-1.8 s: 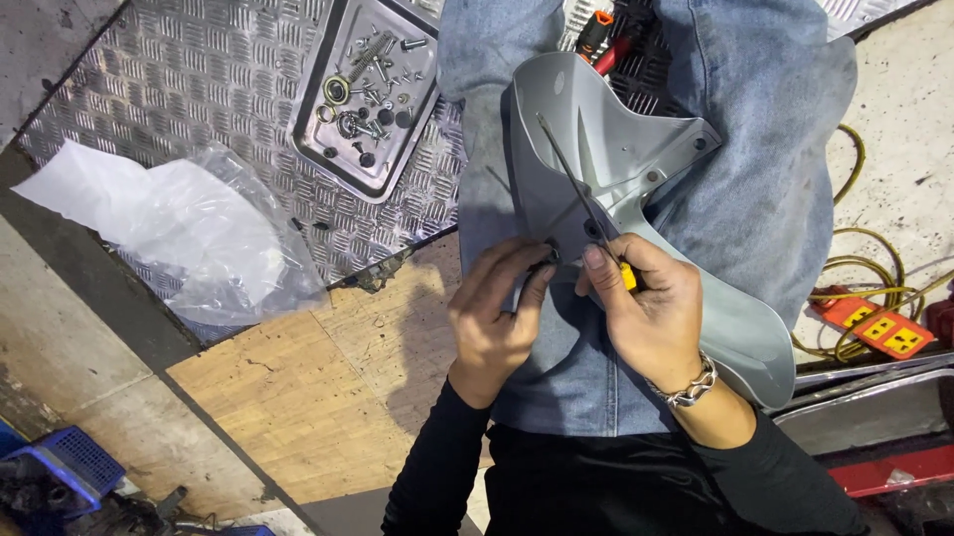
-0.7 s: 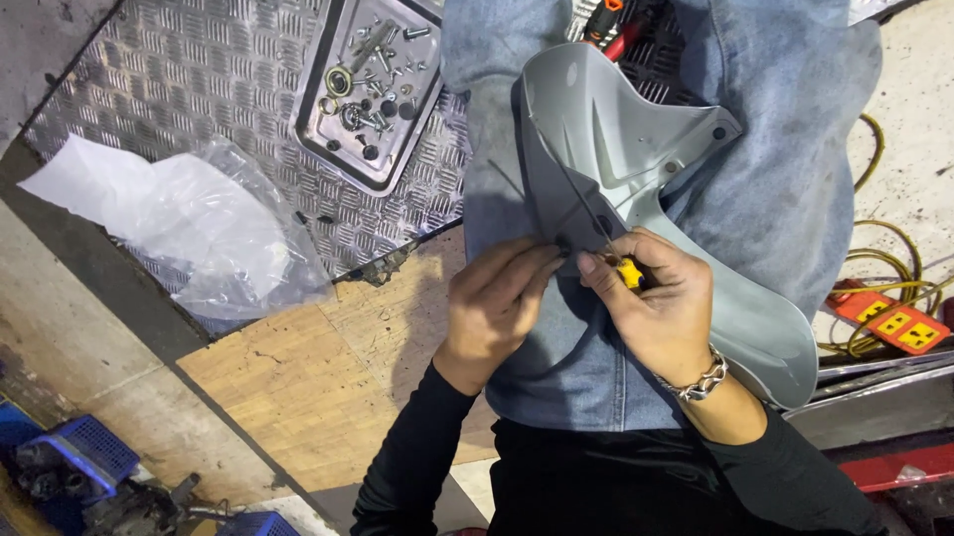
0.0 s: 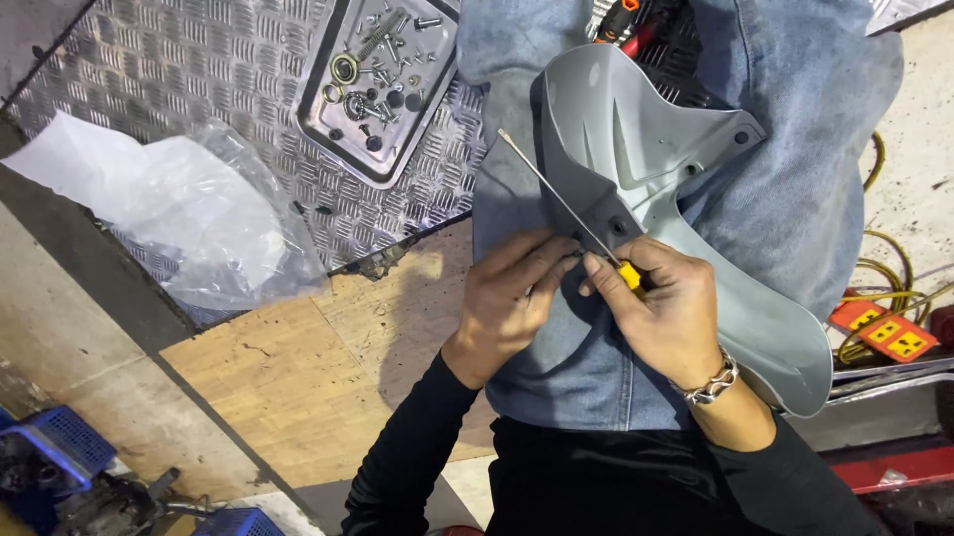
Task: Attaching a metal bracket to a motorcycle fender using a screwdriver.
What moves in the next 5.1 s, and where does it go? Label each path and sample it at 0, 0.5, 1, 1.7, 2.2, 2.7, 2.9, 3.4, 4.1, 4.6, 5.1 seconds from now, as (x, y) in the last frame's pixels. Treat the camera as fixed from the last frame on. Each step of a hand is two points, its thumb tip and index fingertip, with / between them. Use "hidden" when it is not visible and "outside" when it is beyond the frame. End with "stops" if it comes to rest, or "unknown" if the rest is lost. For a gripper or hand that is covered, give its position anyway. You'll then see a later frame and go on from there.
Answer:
silver-grey motorcycle fender: (665, 216) (653, 221) (593, 208) (663, 221) (709, 201) (709, 196) (710, 199) (710, 203) stops
yellow-handled screwdriver: (596, 241) (581, 236) (674, 281) (701, 295) (881, 345) (867, 331) (866, 332) (868, 342) (877, 348) (854, 349) (866, 349)
black rubber grommet: (577, 249) (561, 247) (572, 311) (694, 274) (703, 253) (696, 250) (699, 252) (698, 257) stops
left hand: (573, 253)/(576, 234) (561, 258)/(556, 243) (570, 324)/(557, 296) (689, 292)/(689, 268) (699, 263)/(699, 248) (692, 258)/(692, 243) (695, 259)/(692, 245) (690, 263)/(697, 251) (684, 270)/(701, 248) (694, 268)/(704, 246) (693, 269)/(702, 246)
right hand: (582, 260)/(596, 270) (585, 250)/(590, 249) (600, 295)/(602, 342) (682, 287)/(652, 344) (898, 367)/(876, 325) (890, 362)/(862, 320) (896, 367)/(861, 322) (931, 377)/(858, 311) (934, 368)/(850, 301) (896, 385)/(841, 328) (897, 378)/(848, 325)

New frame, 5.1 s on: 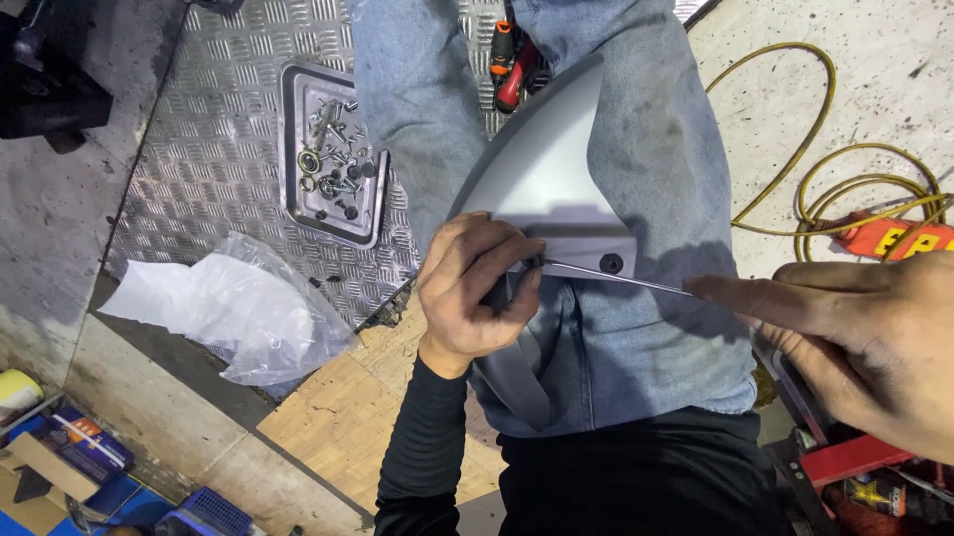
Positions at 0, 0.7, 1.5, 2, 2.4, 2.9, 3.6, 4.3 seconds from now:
silver-grey motorcycle fender: (529, 208) (529, 210) (537, 208) (494, 197) (494, 207) (487, 209) stops
yellow-handled screwdriver: (718, 299) (704, 296) (614, 191) (550, 286) (668, 320) (669, 325) (665, 323) (624, 341)
black rubber grommet: (535, 261) (537, 257) (555, 255) (465, 264) (494, 265) (498, 270) stops
left hand: (534, 267)/(536, 244) (536, 265)/(536, 255) (553, 261)/(553, 251) (468, 280)/(463, 274) (486, 278)/(488, 257) (487, 284)/(489, 255) (484, 287)/(492, 262) (496, 291)/(488, 250)
right hand: (755, 321)/(695, 280) (745, 302)/(674, 272) (615, 212)/(628, 226) (490, 305)/(495, 315) (649, 328)/(628, 311) (714, 353)/(656, 312) (725, 356)/(647, 315) (652, 392)/(599, 317)

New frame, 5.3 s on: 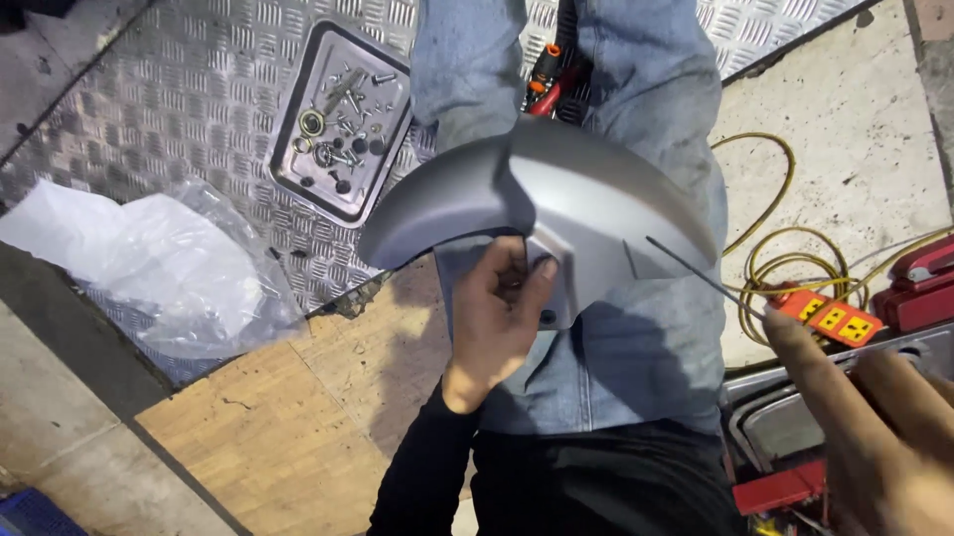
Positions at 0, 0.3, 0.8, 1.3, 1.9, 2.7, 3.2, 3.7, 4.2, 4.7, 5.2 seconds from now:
silver-grey motorcycle fender: (540, 201) (553, 200) (553, 198) (552, 195) (550, 196) (546, 195) (546, 203) (536, 207) (522, 216) (523, 215) (581, 218)
yellow-handled screwdriver: (763, 319) (690, 318) (686, 351) (683, 348) (683, 340) (644, 363) (615, 369) (661, 364) (647, 212) (646, 210) (679, 322)
black rubber grommet: (555, 259) (553, 260) (544, 264) (544, 262) (544, 263) (546, 263) (555, 263) (538, 270) (520, 274) (517, 271) (538, 249)
left hand: (551, 265)/(534, 281) (552, 265)/(537, 270) (541, 269)/(543, 262) (539, 267)/(543, 262) (541, 272)/(544, 261) (544, 275)/(536, 245) (553, 270)/(562, 250) (532, 273)/(542, 258) (530, 285)/(520, 278) (510, 286)/(517, 267) (538, 261)/(540, 261)
right hand: (825, 415)/(763, 316) (703, 347)/(673, 294) (716, 393)/(675, 328) (713, 390)/(673, 327) (731, 387)/(672, 321) (624, 338)/(681, 443) (609, 365)/(644, 364) (696, 418)/(643, 334) (609, 305)/(654, 216) (605, 303)/(641, 196) (687, 353)/(668, 304)

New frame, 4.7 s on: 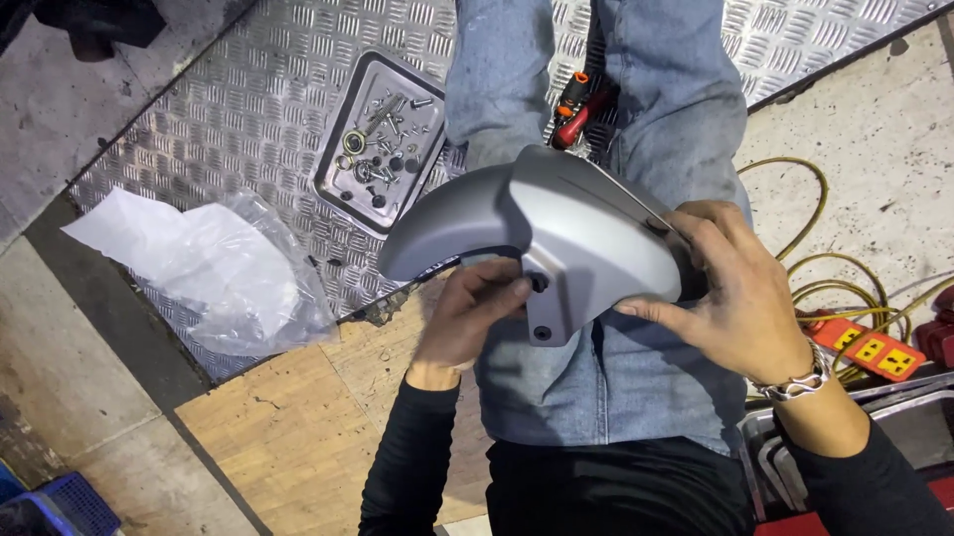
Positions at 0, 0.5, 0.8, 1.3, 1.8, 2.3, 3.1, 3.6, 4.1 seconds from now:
silver-grey motorcycle fender: (544, 228) (598, 231) (585, 236) (623, 329) (612, 208) (600, 194) stops
yellow-handled screwdriver: (663, 226) (691, 335) (714, 311) (658, 227) (702, 303) (685, 294) (691, 304) stops
black rubber grommet: (537, 281) (556, 259) (537, 252) (553, 224) (570, 193) (575, 200) stops
left hand: (530, 294)/(537, 278) (555, 271)/(558, 271) (540, 259)/(540, 264) (611, 271)/(593, 296) (567, 192)/(577, 200) (579, 191)/(571, 211) (585, 195)/(580, 214) stops
right hand: (621, 315)/(659, 213) (698, 364)/(682, 317) (666, 309)/(678, 299) (632, 300)/(626, 248) (707, 343)/(703, 287) (710, 326)/(695, 291) (716, 333)/(698, 299) stops

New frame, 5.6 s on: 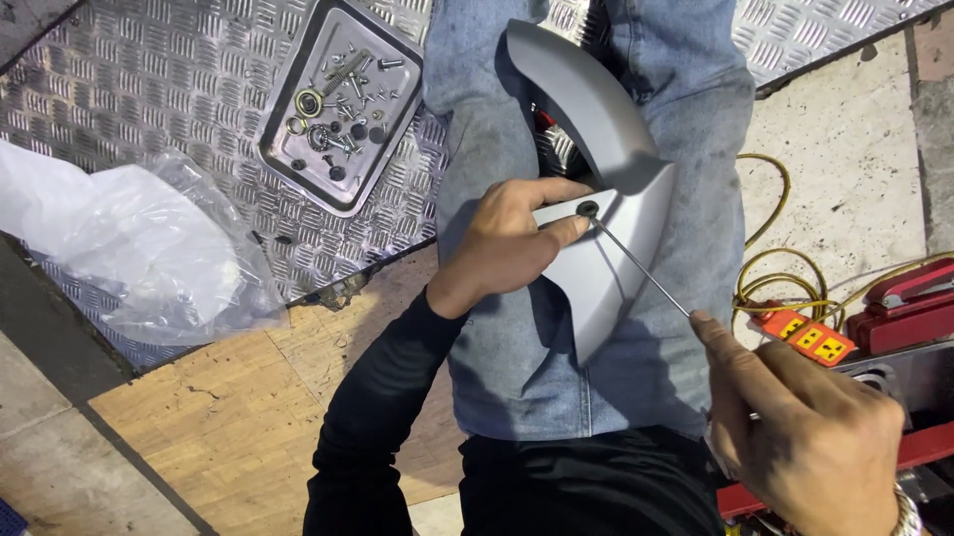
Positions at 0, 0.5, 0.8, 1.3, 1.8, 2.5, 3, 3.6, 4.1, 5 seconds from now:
silver-grey motorcycle fender: (608, 194) (602, 197) (592, 201) (585, 197) (582, 196) (575, 205) (597, 145) (597, 187) (571, 182) (563, 178)
yellow-handled screwdriver: (698, 323) (741, 292) (591, 199) (581, 197) (571, 203) (604, 182) (761, 264) (757, 279) (733, 286) (751, 280)
black rubber grommet: (587, 210) (570, 225) (570, 222) (565, 222) (565, 231) (554, 249) (583, 209) (587, 222) (586, 231) (589, 215)
left hand: (585, 222)/(595, 194) (567, 230)/(577, 205) (573, 231)/(567, 204) (563, 233)/(557, 210) (566, 242)/(567, 210) (563, 252)/(570, 231) (592, 218)/(581, 207) (583, 223)/(565, 236) (579, 226)/(571, 239) (586, 213)/(571, 229)
right hand: (719, 346)/(699, 313) (755, 346)/(763, 320) (582, 236)/(583, 198) (577, 237)/(574, 207) (570, 241)/(576, 214) (598, 231)/(592, 191) (726, 289)/(733, 252) (722, 288)/(689, 246) (651, 273)/(628, 227) (672, 263)/(623, 210)

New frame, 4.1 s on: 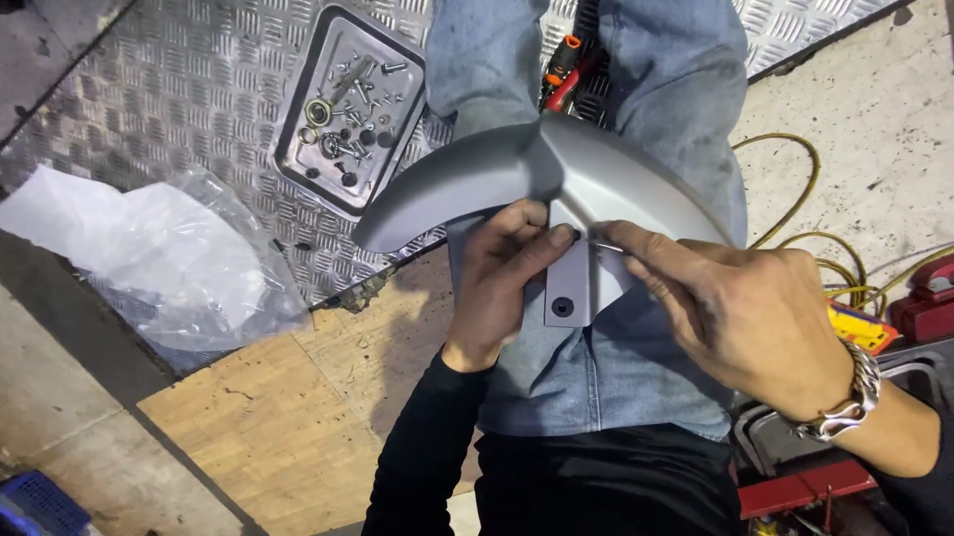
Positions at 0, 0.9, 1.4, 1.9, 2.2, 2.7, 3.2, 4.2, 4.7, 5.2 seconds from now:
silver-grey motorcycle fender: (555, 186) (546, 182) (545, 177) (545, 178) (541, 179) (543, 179) (537, 181) (516, 213) (521, 222) (529, 225)
yellow-handled screwdriver: (730, 286) (748, 280) (732, 281) (727, 279) (735, 279) (720, 274) (728, 274) (753, 288) (724, 308) (713, 344)
black rubber grommet: (572, 235) (574, 219) (576, 210) (575, 214) (570, 214) (569, 216) (566, 218) (542, 282) (540, 299) (532, 316)
left hand: (565, 230)/(558, 243) (569, 217)/(558, 233) (566, 212)/(563, 222) (565, 213)/(562, 225) (564, 216)/(553, 228) (561, 216)/(551, 232) (561, 217)/(548, 231) (541, 286)/(546, 272) (543, 308)/(541, 297) (534, 323)/(529, 314)
right hand: (646, 274)/(619, 228) (667, 263)/(612, 211) (653, 253)/(610, 205) (651, 248)/(609, 208) (658, 257)/(605, 203) (657, 257)/(606, 208) (656, 259)/(602, 206) (594, 289)/(593, 307) (617, 325)/(590, 284) (631, 355)/(583, 304)

